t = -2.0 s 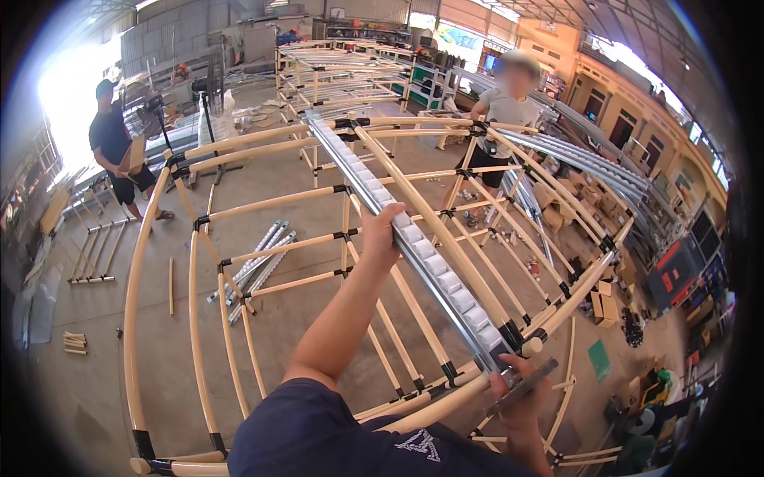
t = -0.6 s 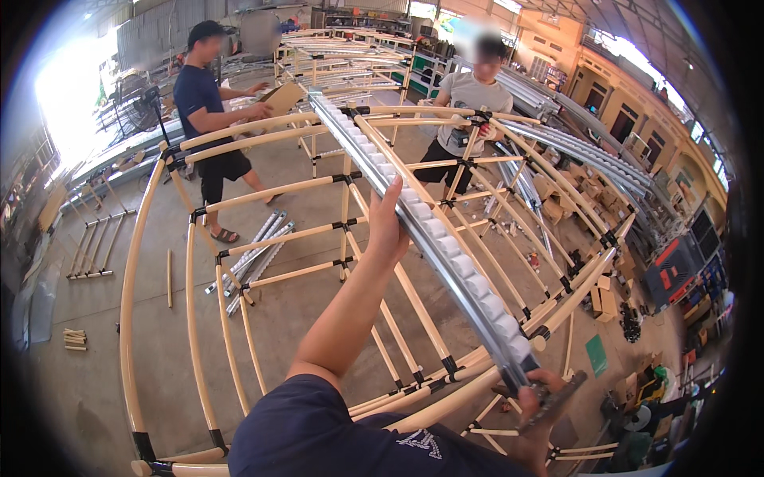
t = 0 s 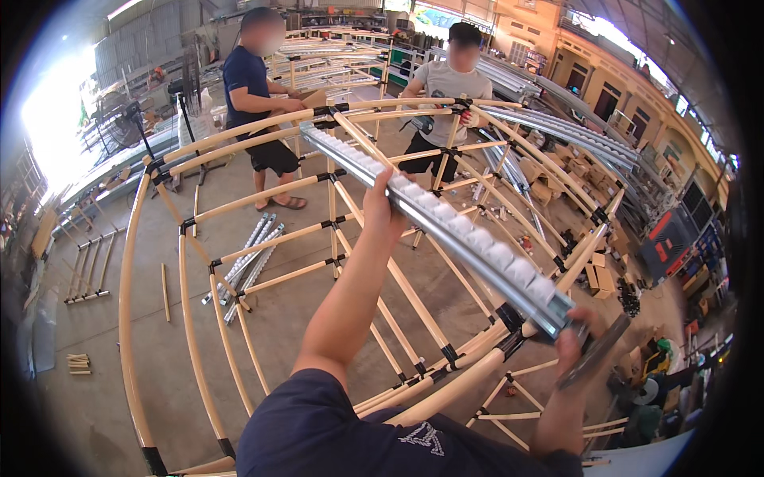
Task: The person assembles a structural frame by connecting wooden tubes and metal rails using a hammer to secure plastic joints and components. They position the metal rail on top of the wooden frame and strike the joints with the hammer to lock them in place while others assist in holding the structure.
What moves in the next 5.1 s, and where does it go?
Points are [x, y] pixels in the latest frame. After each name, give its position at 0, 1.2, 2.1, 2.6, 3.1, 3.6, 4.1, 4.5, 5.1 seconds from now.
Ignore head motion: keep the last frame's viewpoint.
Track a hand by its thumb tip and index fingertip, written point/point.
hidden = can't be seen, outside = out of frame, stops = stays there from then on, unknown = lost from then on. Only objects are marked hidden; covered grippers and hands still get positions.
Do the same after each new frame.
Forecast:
metal rail with white rollers: [427, 209] [452, 106] [426, 138] [457, 118] [433, 7] [488, 158] [329, 179] [285, 287] [305, 319]
dark metal hammer: [594, 352] [651, 148] [647, 242] [637, 174] [609, 109] [638, 226] [573, 173] [456, 206] [467, 226]
left hand: [389, 170]/[397, 173] [397, 95]/[403, 95] [350, 113]/[366, 110] [405, 104]/[420, 100] [330, 67]/[354, 60] [337, 120]/[351, 118] [226, 134]/[242, 131] [169, 261]/[184, 254] [191, 305]/[200, 293]
right hand: [562, 335]/[574, 316] [626, 109]/[622, 121] [594, 184]/[606, 162] [617, 140]/[612, 138] outside [619, 211]/[621, 189] [562, 155]/[547, 161] [460, 219]/[462, 217] [462, 235]/[461, 229]

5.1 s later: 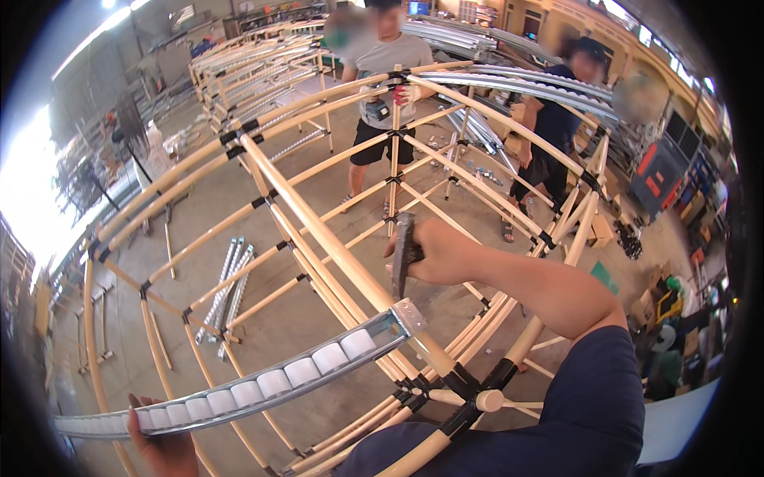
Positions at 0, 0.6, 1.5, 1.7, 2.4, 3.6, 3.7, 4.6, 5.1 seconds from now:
metal rail with white rollers: [239, 397] [253, 405] [248, 398] [248, 396] [269, 407] [329, 368] stops
dark metal hammer: [402, 254] [405, 262] [402, 264] [403, 261] [393, 268] [376, 265] stops
left hand: [132, 413]/[138, 397] [131, 419]/[136, 396] [136, 411]/[138, 394] [138, 410]/[142, 393] [154, 409]/[163, 392] [144, 401]/[157, 392] stops
right hand: [397, 270]/[396, 258] [391, 282]/[392, 276] [394, 291]/[388, 280] [385, 286]/[385, 278] [378, 289]/[379, 280] stops

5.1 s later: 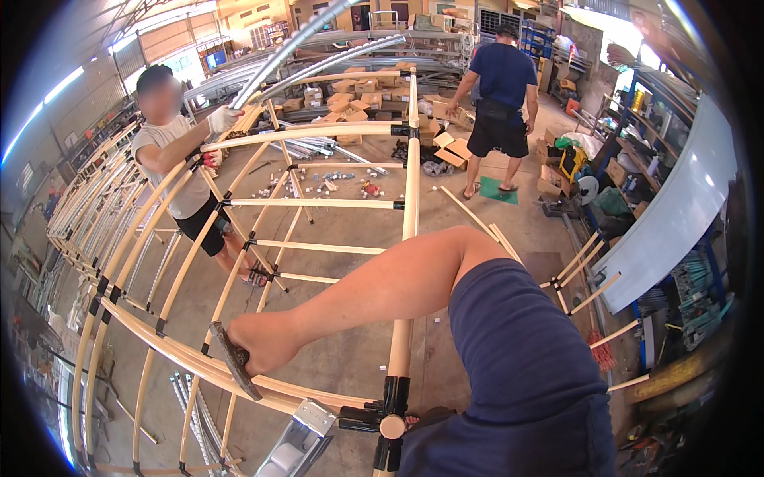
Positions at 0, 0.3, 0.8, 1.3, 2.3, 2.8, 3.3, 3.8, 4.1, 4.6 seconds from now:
metal rail with white rollers: [290, 451] [289, 450] [288, 467] outside outside outside outside outside outside outside
dark metal hammer: [236, 359] [235, 360] [239, 360] [247, 355] [253, 348] [256, 339] [250, 349] [246, 362] stops
right hand: [246, 376]/[252, 365] [250, 374]/[253, 364] [249, 377]/[252, 364] [253, 375]/[250, 366] [254, 372]/[254, 365] [258, 366]/[255, 356] [254, 376]/[249, 367] stops

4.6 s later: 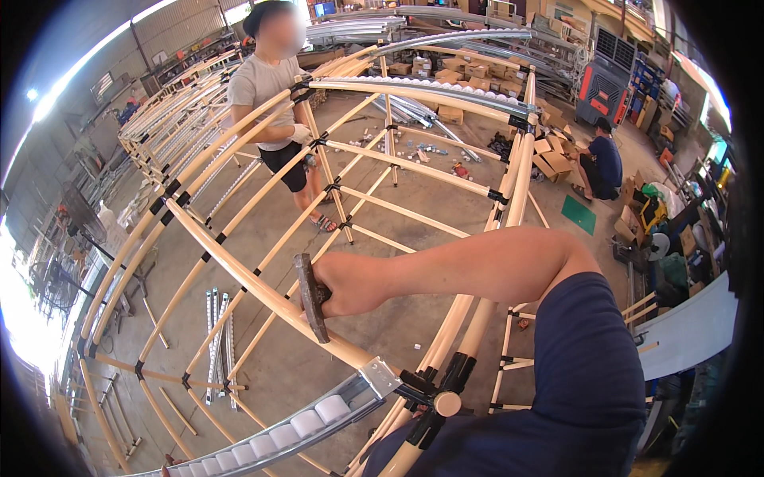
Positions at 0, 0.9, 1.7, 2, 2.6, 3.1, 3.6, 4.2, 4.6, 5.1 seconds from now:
metal rail with white rollers: [263, 445] [252, 456] [282, 443] [280, 445] [274, 449] [269, 450] [283, 443] [302, 417] [292, 414] [295, 405]
right hand: [313, 316]/[312, 306] [316, 319]/[317, 307] [315, 317]/[318, 308] [315, 319]/[317, 309] [315, 320]/[318, 308] [313, 320]/[317, 308] [315, 320]/[319, 308] [304, 324]/[326, 308] [298, 328]/[318, 319] [296, 328]/[322, 325]

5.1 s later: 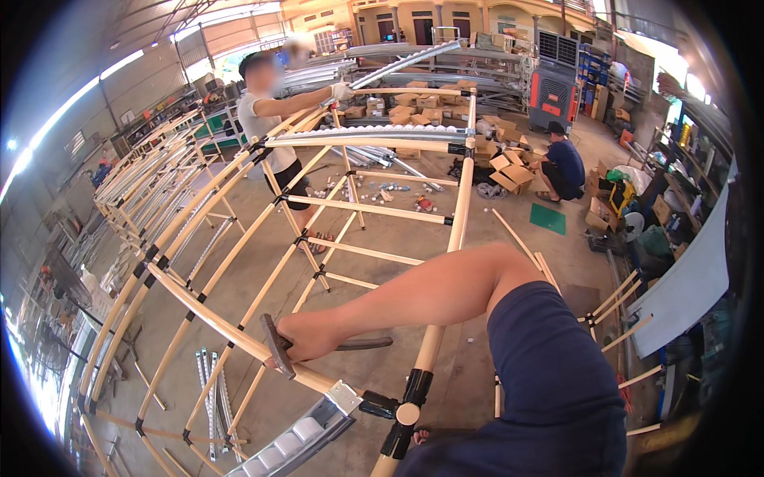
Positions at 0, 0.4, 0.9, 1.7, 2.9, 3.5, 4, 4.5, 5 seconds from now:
metal rail with white rollers: [289, 444] [288, 440] [293, 446] [284, 460] [275, 466] [270, 468] [277, 467] [275, 472] outside

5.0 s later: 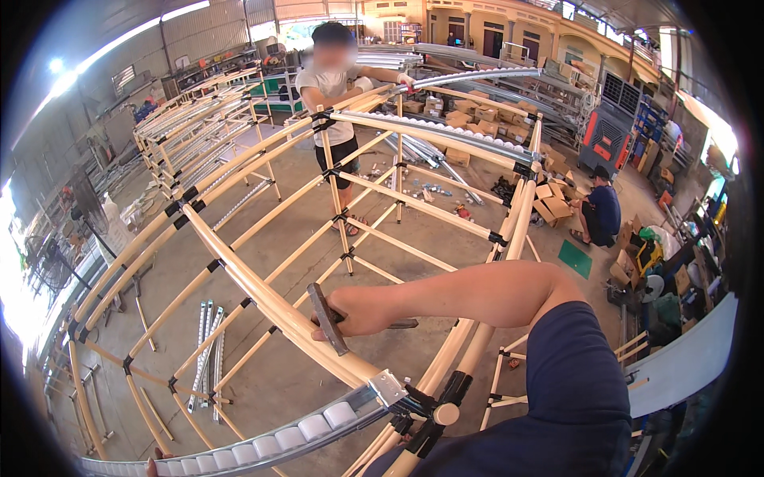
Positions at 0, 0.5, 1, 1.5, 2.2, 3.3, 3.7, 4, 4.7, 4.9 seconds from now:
metal rail with white rollers: [253, 450] [251, 454] [248, 453] [251, 456] [261, 456] [217, 454] [170, 404] [195, 338] [233, 192] [223, 191]
dark metal hammer: [327, 318] [329, 319] [328, 317] [330, 318] [333, 317] [344, 289] [458, 295] [491, 283] [491, 172] [457, 178]
left hand: [152, 463]/[160, 450] [151, 462]/[160, 451] [151, 462]/[160, 450] [153, 464]/[162, 452] [153, 464]/[162, 450] [119, 458]/[129, 446] [96, 405]/[118, 397] [120, 322]/[150, 313] [186, 193]/[212, 188] [183, 189]/[209, 182]
right hand: [316, 339]/[324, 331] [315, 339]/[331, 335] [315, 338]/[331, 332] [316, 339]/[324, 334] [320, 339]/[324, 330] [322, 323]/[309, 307] [470, 260]/[411, 227] [575, 224]/[517, 148] [514, 51]/[497, 37] [494, 46]/[477, 33]

